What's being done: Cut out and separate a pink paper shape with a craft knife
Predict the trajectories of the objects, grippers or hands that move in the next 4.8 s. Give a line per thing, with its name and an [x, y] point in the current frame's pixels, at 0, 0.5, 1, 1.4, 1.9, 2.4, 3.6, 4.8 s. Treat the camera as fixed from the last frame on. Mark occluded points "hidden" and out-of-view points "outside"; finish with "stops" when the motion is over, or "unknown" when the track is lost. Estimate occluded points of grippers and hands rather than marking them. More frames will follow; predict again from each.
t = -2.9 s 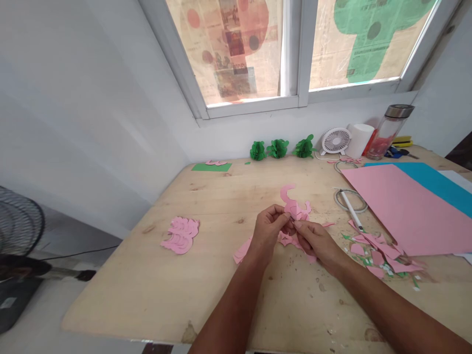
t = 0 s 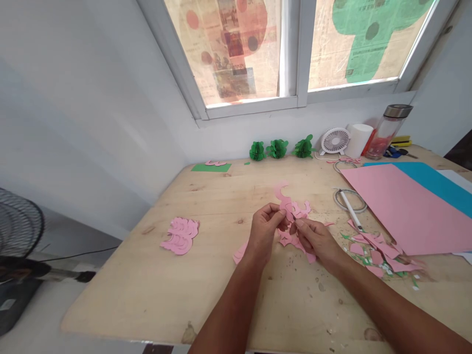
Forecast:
dark craft knife: [298, 226] [298, 227] [298, 226] [297, 226] [298, 226] [298, 226] [298, 227] [303, 234]

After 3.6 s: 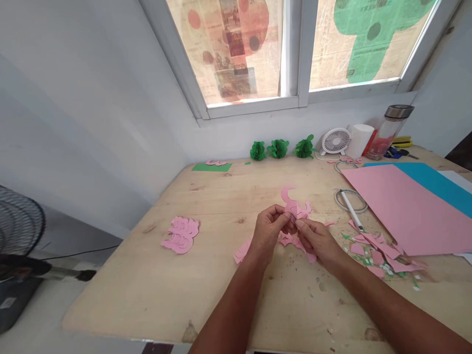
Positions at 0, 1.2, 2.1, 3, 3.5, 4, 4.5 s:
dark craft knife: [299, 227] [304, 234] stops

